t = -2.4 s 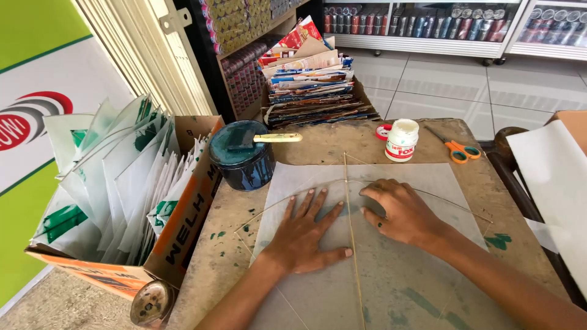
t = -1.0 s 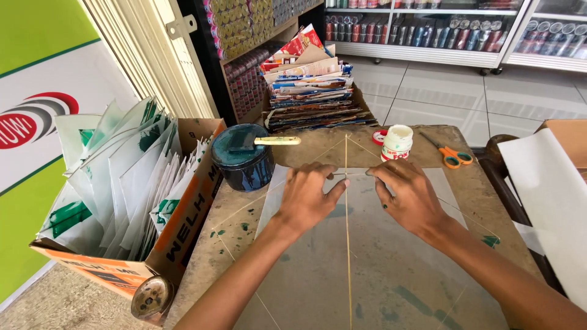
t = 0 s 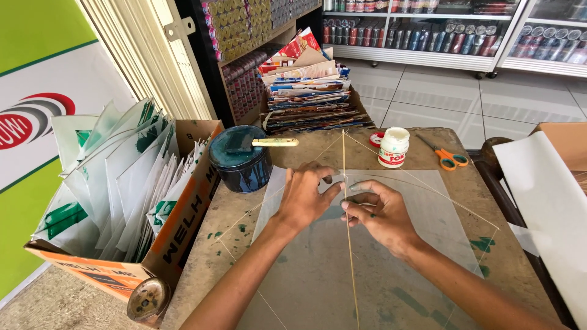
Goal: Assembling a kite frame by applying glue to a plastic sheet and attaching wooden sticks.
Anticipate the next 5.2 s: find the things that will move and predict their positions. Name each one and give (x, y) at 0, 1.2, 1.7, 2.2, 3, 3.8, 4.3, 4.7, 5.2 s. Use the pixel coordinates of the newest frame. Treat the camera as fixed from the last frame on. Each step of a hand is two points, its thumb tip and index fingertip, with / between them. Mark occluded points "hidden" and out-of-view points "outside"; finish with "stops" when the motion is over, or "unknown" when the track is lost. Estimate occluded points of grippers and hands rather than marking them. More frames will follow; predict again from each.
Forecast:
bamboo and string kite frame: (348, 215) (350, 218) (351, 217) (352, 217) (354, 215) (367, 200) (376, 195) (371, 197) (345, 213)
left hand: (341, 183)/(336, 177) (335, 180)/(340, 178) (332, 183)/(338, 175) (337, 199)/(338, 195) (339, 195)/(344, 193) (295, 189)/(300, 184) (272, 160)/(287, 152) (299, 154)/(311, 146) (338, 174)/(342, 173)
right hand: (344, 206)/(350, 190) (345, 207)/(348, 187) (345, 206)/(349, 187) (350, 203)/(353, 186) (350, 199)/(355, 186) (363, 181)/(369, 169) (372, 180)/(376, 165) (367, 184)/(372, 167) (339, 200)/(344, 187)

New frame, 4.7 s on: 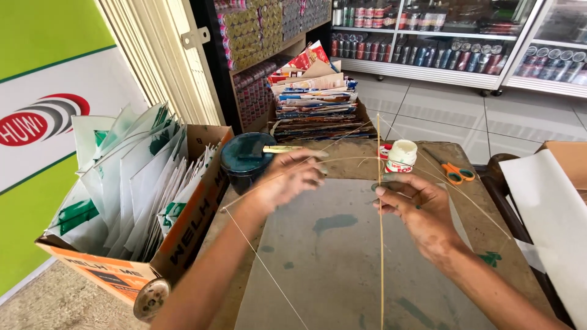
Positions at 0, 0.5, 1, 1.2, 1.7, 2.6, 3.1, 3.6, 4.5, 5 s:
bamboo and string kite frame: (381, 205) (353, 221) (349, 225) (352, 228) (356, 226) (354, 226) (356, 233) (356, 229) stops
white glue jar with red label: (401, 159) (401, 159) (401, 159) (401, 159) (403, 158) (413, 156) (402, 206) (394, 217) stops
left hand: (311, 161)/(323, 154) (347, 182)/(351, 182) (348, 189)/(349, 183) (350, 189)/(351, 186) (351, 181)/(349, 187) (356, 184)/(353, 184) (354, 190)/(352, 187) (351, 190)/(353, 188) (353, 195)/(356, 189) (351, 196)/(355, 190)
right hand: (376, 193)/(382, 176) (348, 208)/(353, 195) (360, 203)/(365, 192) (383, 180)/(387, 167) (393, 170)/(425, 149) (400, 171)/(438, 140) (393, 224)/(422, 183) (385, 236)/(409, 191) (381, 226)/(392, 212) (377, 226)/(390, 220)

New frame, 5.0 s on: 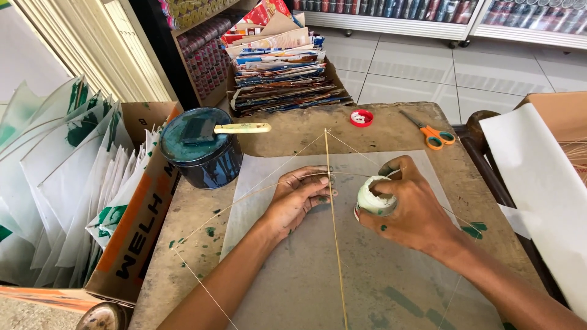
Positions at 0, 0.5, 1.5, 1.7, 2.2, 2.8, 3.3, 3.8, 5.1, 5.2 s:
white glue jar with red label: (375, 201) (379, 204) (377, 202) (376, 202) (376, 202) (376, 201) (376, 201) (375, 201) (391, 202) (391, 202)
right hand: (359, 215)/(373, 205) (364, 215)/(380, 200) (362, 219)/(377, 209) (362, 220)/(375, 211) (363, 219)/(375, 210) (365, 219)/(377, 215) (367, 220)/(378, 219) (364, 221)/(377, 220) (380, 224)/(394, 222) (380, 222)/(392, 221)

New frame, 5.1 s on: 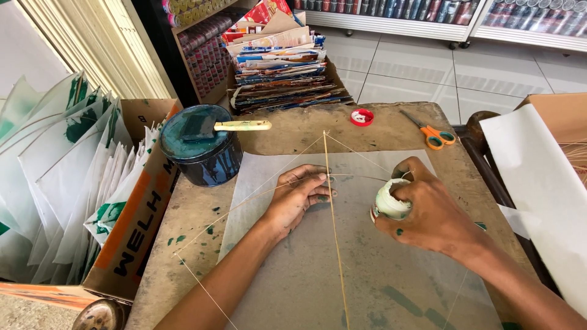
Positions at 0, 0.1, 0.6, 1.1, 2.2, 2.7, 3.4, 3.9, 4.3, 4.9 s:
right hand: (381, 223)/(394, 222) (381, 221)/(393, 220) (378, 221)/(391, 216) (431, 192)/(417, 162) (339, 153)/(321, 131) stops

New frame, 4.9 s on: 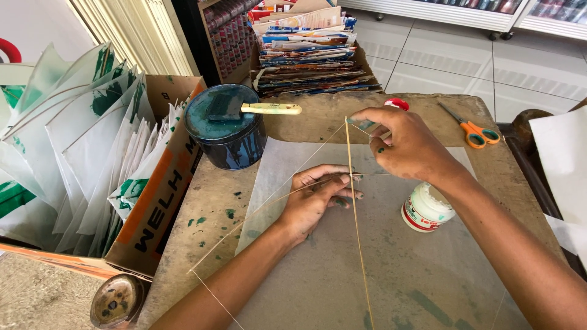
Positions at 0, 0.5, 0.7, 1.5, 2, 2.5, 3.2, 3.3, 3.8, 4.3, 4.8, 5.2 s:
right hand: (374, 145)/(353, 117) (373, 143)/(353, 117) (372, 144)/(353, 116) (372, 145)/(351, 117) (375, 143)/(354, 129) (379, 140)/(355, 120) (373, 144)/(344, 118) (373, 140)/(347, 113) (375, 159)/(347, 142) (375, 162)/(353, 148) (378, 167)/(353, 155) (379, 164)/(353, 149)

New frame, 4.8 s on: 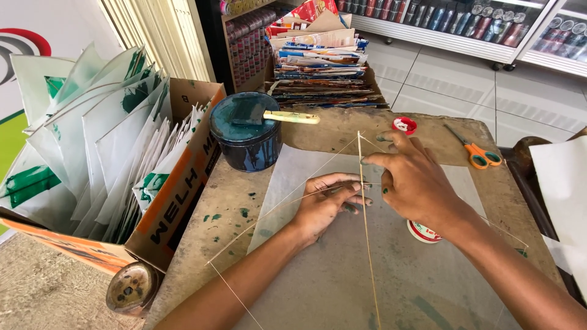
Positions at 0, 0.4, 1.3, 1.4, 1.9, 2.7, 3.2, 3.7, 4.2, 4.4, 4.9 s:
right hand: (390, 177)/(367, 165) (392, 174)/(368, 159) (389, 159)/(362, 133) (390, 163)/(363, 139) (391, 181)/(364, 160) (391, 180)/(367, 159) (386, 168)/(362, 150) (391, 183)/(367, 174) (393, 197)/(366, 182) (394, 201)/(369, 186) (393, 197)/(371, 183)

